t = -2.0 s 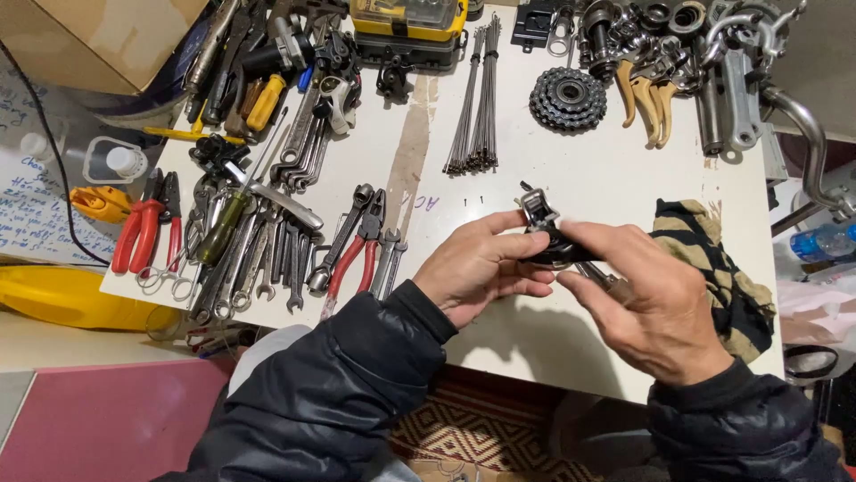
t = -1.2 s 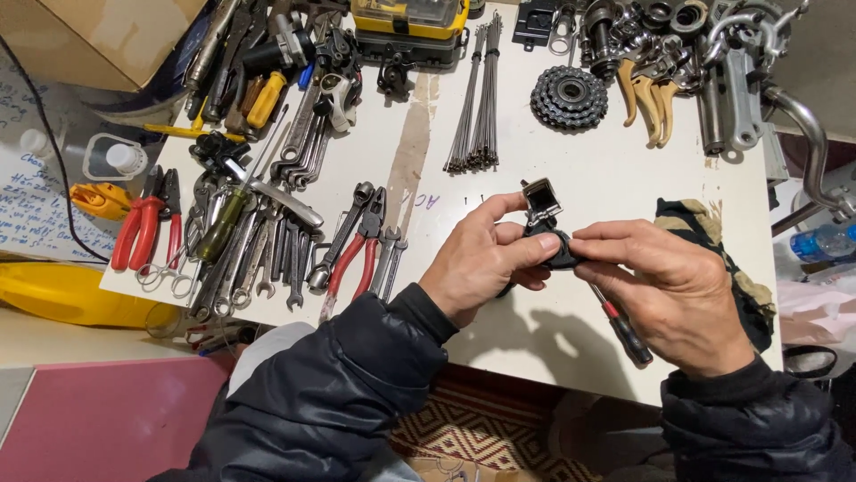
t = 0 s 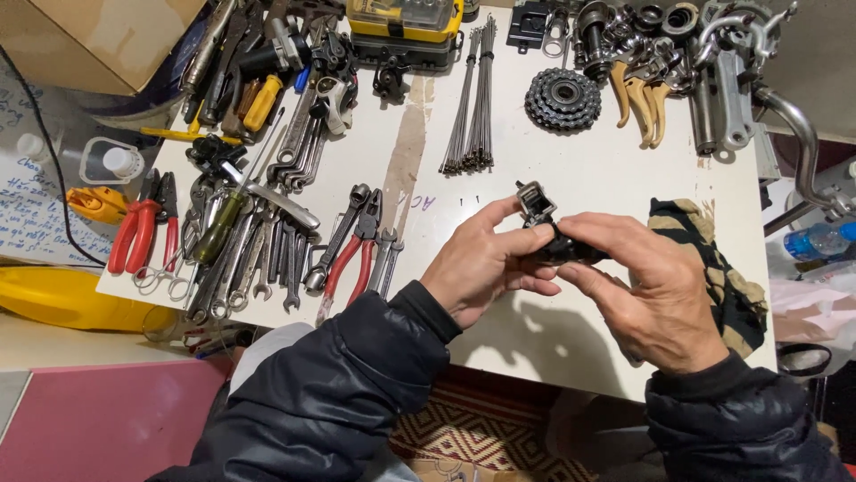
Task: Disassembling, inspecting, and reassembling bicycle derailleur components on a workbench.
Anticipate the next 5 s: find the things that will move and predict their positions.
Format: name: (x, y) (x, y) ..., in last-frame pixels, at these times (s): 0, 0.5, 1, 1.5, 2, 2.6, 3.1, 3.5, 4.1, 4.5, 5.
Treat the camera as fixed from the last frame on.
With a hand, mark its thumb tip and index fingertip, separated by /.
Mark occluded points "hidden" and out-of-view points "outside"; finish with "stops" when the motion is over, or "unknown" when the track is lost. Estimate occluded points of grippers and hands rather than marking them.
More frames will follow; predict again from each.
silver shifter housing with gear dial: (538, 218) (535, 252) (543, 249) (541, 252) (542, 245) (530, 241) (524, 231) (516, 221) (506, 213) stops
black shifter lever with ring end: (578, 250) (589, 247) (586, 240) (584, 234) (581, 227) (565, 221) (563, 214) (561, 205) (534, 204) stops
left hand: (549, 228)/(549, 210) (532, 203)/(535, 188) (550, 228)/(521, 269) (545, 217)/(530, 262) (539, 212)/(557, 235) (523, 208)/(543, 236) (515, 200)/(542, 222) (511, 180)/(525, 216) (508, 188)/(507, 210) (502, 185)/(509, 207) (498, 181)/(508, 204)
right hand: (563, 268)/(565, 227) (560, 263)/(554, 225) (576, 242)/(563, 239) (576, 234)/(556, 240) (601, 229)/(578, 217) (575, 231)/(568, 216) (575, 223)/(563, 206) (554, 213)/(553, 202) (533, 210)/(533, 216) (525, 205)/(535, 220) (530, 214)/(538, 227)

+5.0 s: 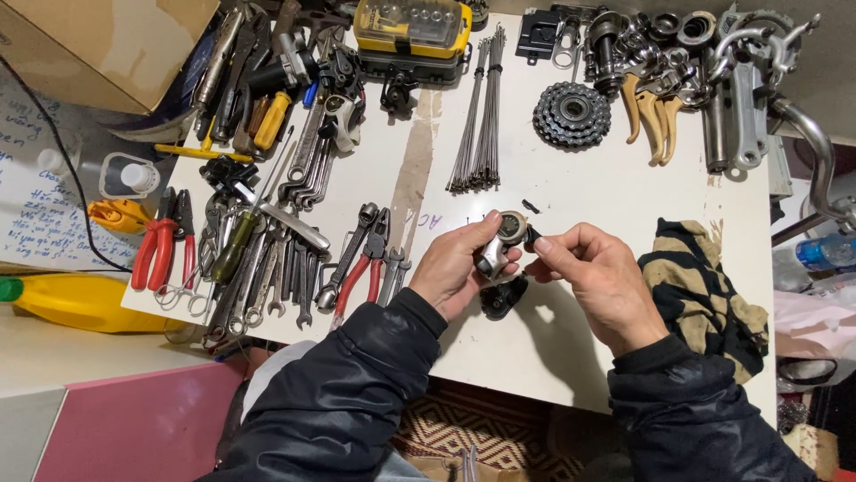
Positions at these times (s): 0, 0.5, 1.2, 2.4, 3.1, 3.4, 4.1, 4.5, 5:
silver shifter housing with gear dial: (503, 238) (490, 230) (488, 231) (529, 223) (540, 220) (545, 213) (538, 203) (525, 202) (514, 206)
black shifter ratchet mechanism: hidden hidden hidden (512, 223) (527, 230) (530, 229) (531, 224) (527, 228) (528, 231)
left hand: (501, 211)/(511, 229) (487, 204)/(497, 221) (484, 207)/(486, 212) (509, 222)/(520, 205) (518, 222)/(533, 207) (526, 233)/(537, 202) (531, 237)/(532, 198) (512, 227)/(516, 197) (518, 233)/(526, 216)
right hand: (532, 245)/(539, 256) (535, 239)/(544, 252) (541, 252)/(552, 253) (522, 252)/(523, 234) (538, 237)/(538, 217) (543, 236)/(542, 219) (542, 240)/(543, 216) (532, 245)/(535, 226) (517, 258)/(536, 231)

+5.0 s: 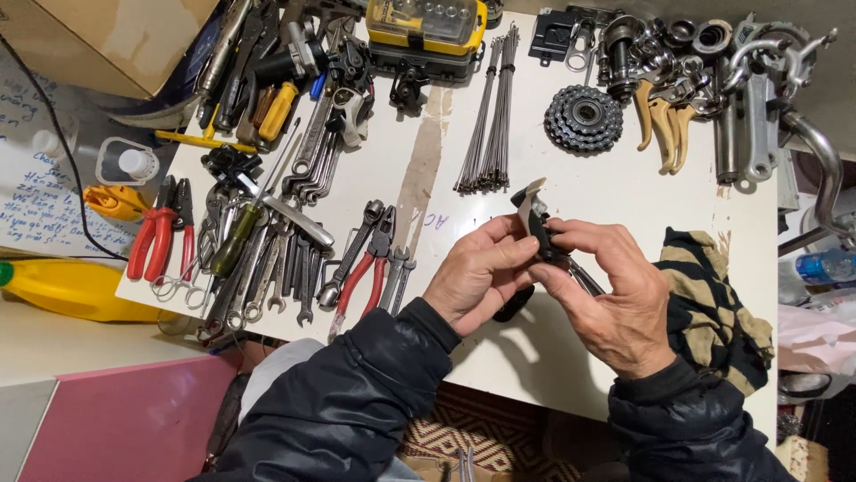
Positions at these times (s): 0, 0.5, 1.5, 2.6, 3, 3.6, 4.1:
silver shifter housing with gear dial: (530, 210) (517, 230) (522, 229) stops
left hand: (532, 239)/(540, 221) (501, 197)/(538, 198) (509, 204)/(543, 206) (512, 206)/(543, 206) stops
right hand: (532, 264)/(554, 237) (520, 270)/(536, 249) (524, 259)/(547, 236) stops

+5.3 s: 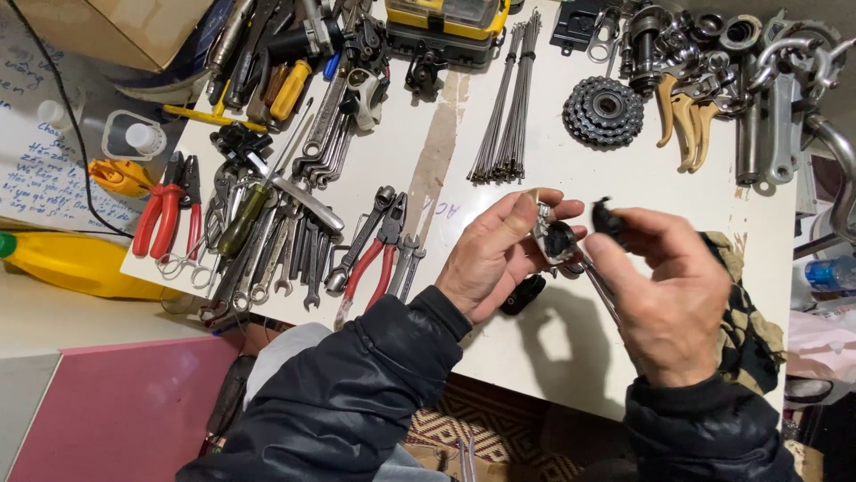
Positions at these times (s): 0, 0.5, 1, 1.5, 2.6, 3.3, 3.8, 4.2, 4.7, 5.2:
silver shifter housing with gear dial: (552, 233) (535, 227) (536, 230) (537, 233) (505, 207) (525, 222) (529, 226) (533, 229) (542, 233) (554, 222)
black shifter ratchet mechanism: (606, 221) (579, 293) (561, 315) stops
left hand: (528, 199)/(557, 202) (500, 181)/(544, 181) (510, 184)/(548, 197) (544, 236)/(551, 216) (513, 213)/(515, 196) (536, 227)/(542, 211) (540, 226)/(546, 218) (537, 197)/(549, 215) (533, 206)/(554, 216) (553, 214)/(569, 222)
right hand: (594, 241)/(613, 212) (570, 315)/(579, 283) (561, 309)/(570, 278) (583, 256)/(552, 245) (589, 279)/(591, 271) (583, 311)/(577, 303) (575, 296)/(567, 287) (597, 255)/(591, 243) (565, 253)/(565, 236) (561, 256)/(568, 230)

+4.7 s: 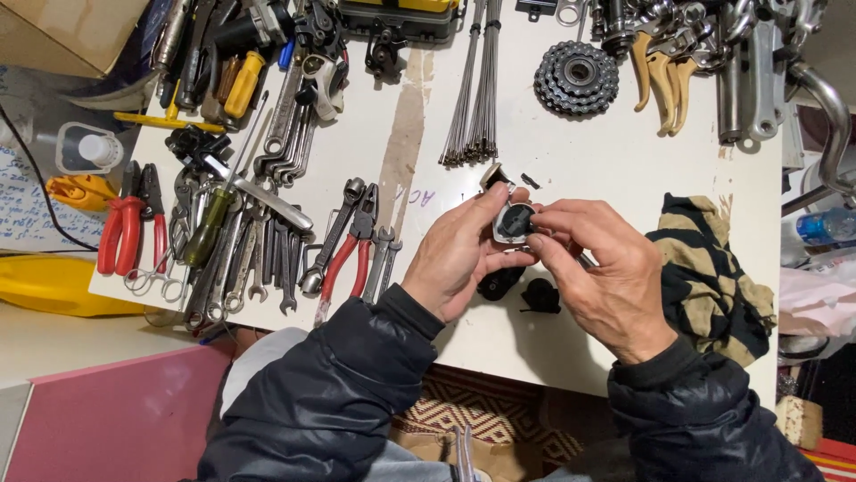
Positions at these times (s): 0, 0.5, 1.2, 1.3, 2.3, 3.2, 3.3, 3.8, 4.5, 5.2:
silver shifter housing with gear dial: (510, 214) (520, 203) (536, 197) (536, 196) (531, 203) (543, 201) (541, 195) (542, 206) (548, 212) (547, 211)
left hand: (498, 186)/(523, 195) (517, 194)/(536, 200) (534, 216)/(528, 204) (534, 216)/(528, 204) (517, 197)/(547, 191) (533, 206)/(549, 196) (533, 209)/(542, 199) (525, 207)/(534, 208) (534, 216)/(541, 216) (535, 214)/(542, 211)
right hand: (534, 234)/(531, 216) (529, 238)/(534, 210) (554, 222)/(537, 219) (553, 221)/(536, 218) (563, 227)/(551, 212) (567, 229)/(548, 211) (548, 245)/(541, 219) (572, 224)/(545, 209) (580, 230)/(549, 208) (581, 231)/(542, 207)

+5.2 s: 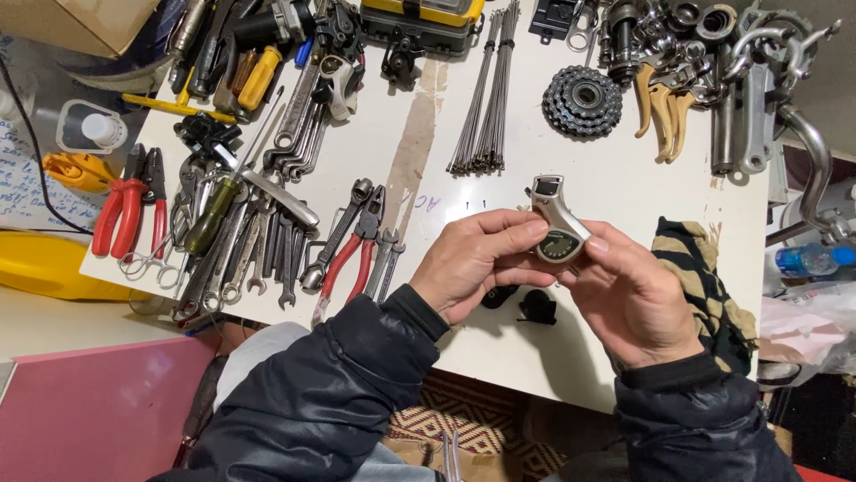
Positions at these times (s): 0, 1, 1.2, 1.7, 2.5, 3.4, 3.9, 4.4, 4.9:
right hand: (589, 245)/(553, 220) (582, 248)/(554, 225) (586, 241)/(559, 216) (585, 243)/(551, 225) (601, 232)/(556, 221) (603, 229)/(560, 224) (598, 232)/(565, 226) (596, 234)/(565, 228) (596, 236)/(572, 232)

